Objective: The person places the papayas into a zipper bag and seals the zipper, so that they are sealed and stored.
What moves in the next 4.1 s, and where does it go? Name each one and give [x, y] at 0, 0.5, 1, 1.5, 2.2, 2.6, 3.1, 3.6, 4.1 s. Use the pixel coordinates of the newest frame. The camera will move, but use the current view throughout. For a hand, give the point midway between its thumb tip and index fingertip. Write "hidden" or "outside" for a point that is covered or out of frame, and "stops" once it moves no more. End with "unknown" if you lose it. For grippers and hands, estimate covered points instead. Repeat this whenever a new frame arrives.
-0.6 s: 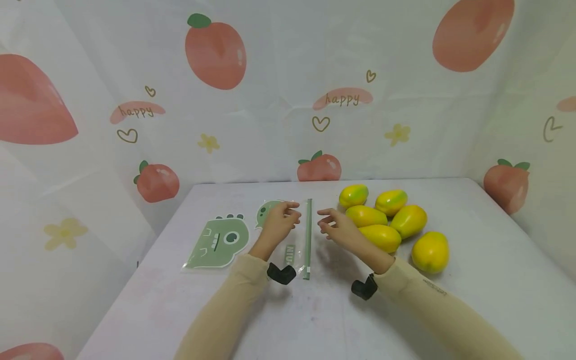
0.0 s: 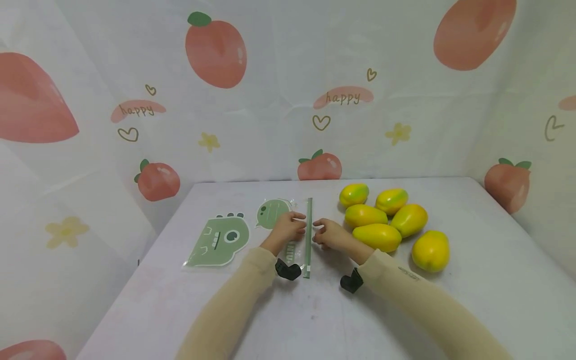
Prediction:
clear zipper bag with green dinosaur print: [252, 238] [252, 238] [252, 237] [252, 237] [253, 237] [251, 237] [252, 237] [254, 236] [267, 230]
left hand: [304, 222] [305, 228] [306, 230] [308, 231] [306, 231] [304, 230] [305, 229] [304, 219] [298, 201]
right hand: [311, 234] [309, 236] [309, 237] [309, 237] [308, 236] [307, 236] [307, 236] [306, 234] [311, 213]

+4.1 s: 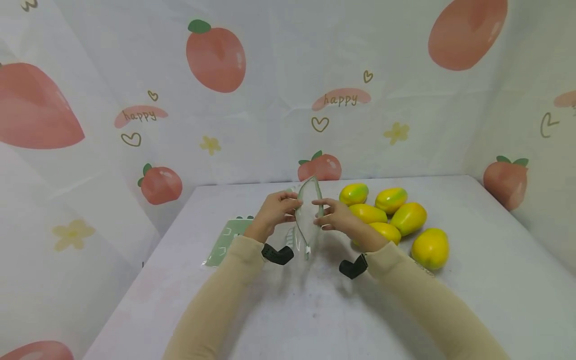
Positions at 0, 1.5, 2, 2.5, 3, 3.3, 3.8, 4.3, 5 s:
clear zipper bag with green dinosaur print: [268, 230] [280, 225] stops
left hand: [299, 201] [270, 200] [284, 196] [266, 196] [286, 194] [291, 194] stops
right hand: [311, 213] [319, 206] [314, 208] [325, 208] [317, 206] [313, 203] [321, 195] [340, 185] [369, 184]

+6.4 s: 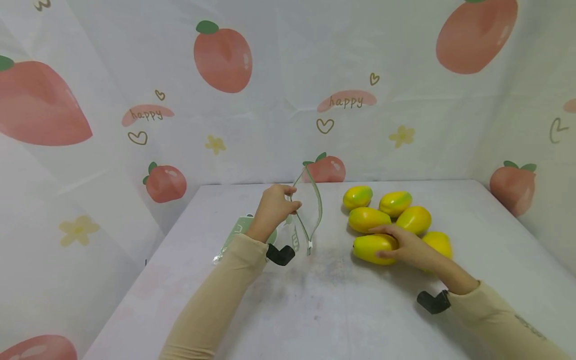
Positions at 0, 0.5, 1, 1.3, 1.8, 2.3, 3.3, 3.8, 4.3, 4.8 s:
yellow papaya: [376, 249] [373, 255] [373, 255] [371, 254] [368, 241] [359, 221] [330, 211] [327, 212] stops
right hand: [372, 243] [364, 252] [365, 253] [363, 252] [362, 238] [353, 217] [324, 207] [319, 210] [322, 209] [324, 209]

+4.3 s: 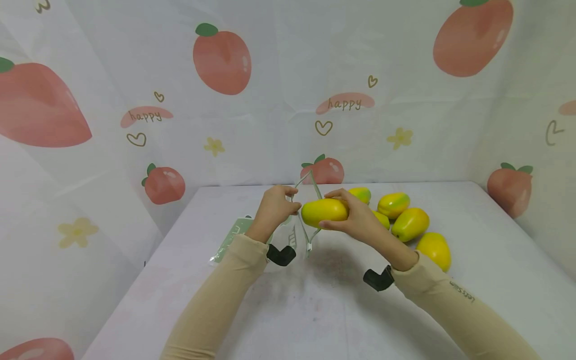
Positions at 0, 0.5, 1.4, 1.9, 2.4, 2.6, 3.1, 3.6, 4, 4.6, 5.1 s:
yellow papaya: [325, 213] [324, 215] [321, 212] [318, 214] [294, 227] stops
right hand: [321, 211] [323, 210] [320, 206] [318, 208] [318, 207] [318, 207] [320, 207] [342, 198] [376, 188] [431, 192] [440, 218]

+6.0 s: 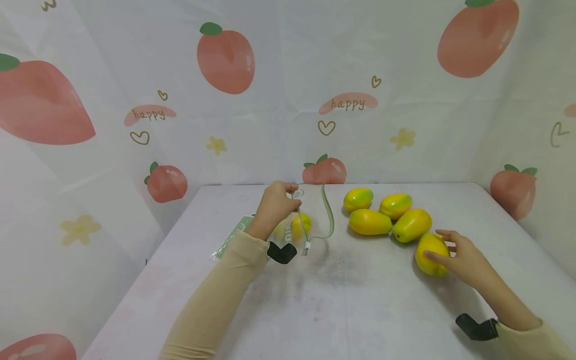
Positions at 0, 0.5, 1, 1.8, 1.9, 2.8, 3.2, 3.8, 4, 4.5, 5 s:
yellow papaya: [433, 255] [431, 255] [432, 255] [435, 242] [434, 240] [402, 226] [385, 226] [363, 225] [355, 226] [337, 227] [321, 234]
right hand: [430, 242] [432, 245] [432, 245] [437, 233] [435, 230] [400, 220] [383, 222] [362, 222] [354, 225] [337, 226] [332, 226]

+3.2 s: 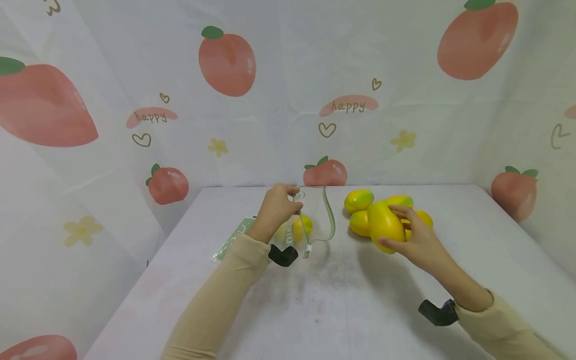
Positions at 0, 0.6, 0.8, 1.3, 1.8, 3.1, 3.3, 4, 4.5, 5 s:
yellow papaya: [385, 227] [364, 226] [356, 227] [337, 229] [322, 235] stops
right hand: [384, 223] [362, 224] [354, 226] [338, 228] [333, 227] [343, 224] [353, 221] [406, 195] [428, 197] [428, 208]

